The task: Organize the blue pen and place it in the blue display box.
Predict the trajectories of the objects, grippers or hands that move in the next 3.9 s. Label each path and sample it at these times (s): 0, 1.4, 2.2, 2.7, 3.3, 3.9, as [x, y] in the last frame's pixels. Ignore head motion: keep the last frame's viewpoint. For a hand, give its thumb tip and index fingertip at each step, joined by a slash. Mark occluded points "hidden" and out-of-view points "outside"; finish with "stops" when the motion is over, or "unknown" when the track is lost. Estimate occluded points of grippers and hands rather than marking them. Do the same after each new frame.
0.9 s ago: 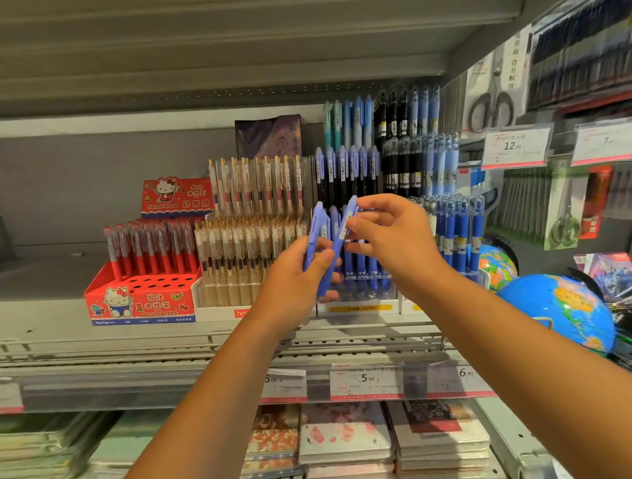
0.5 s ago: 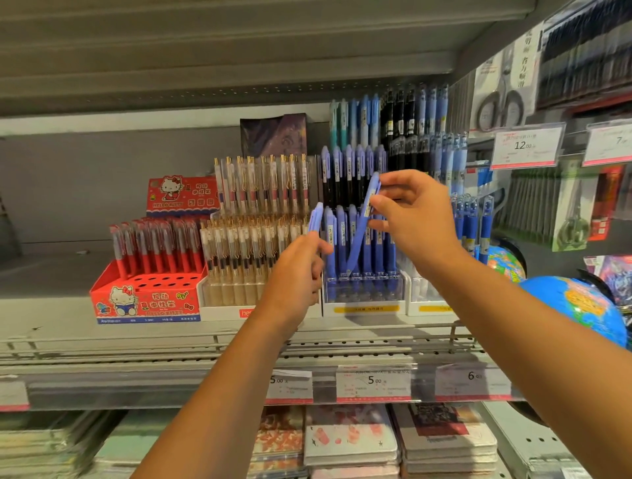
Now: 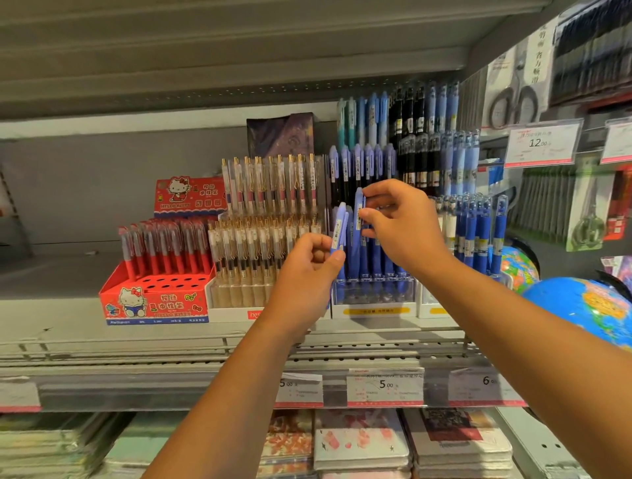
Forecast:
blue retractable pen: [336, 246] [355, 242] [366, 248] [364, 248] hidden hidden
left hand: [338, 248]/[339, 248] [370, 250]/[353, 241] [360, 246]/[357, 194] [360, 250]/[355, 188] [230, 237]/[191, 207] [207, 248]/[204, 231]
right hand: [364, 205]/[363, 190] [351, 212]/[359, 192] [364, 219]/[367, 205] [363, 231]/[370, 206] [334, 236]/[346, 196] [283, 259]/[306, 220]

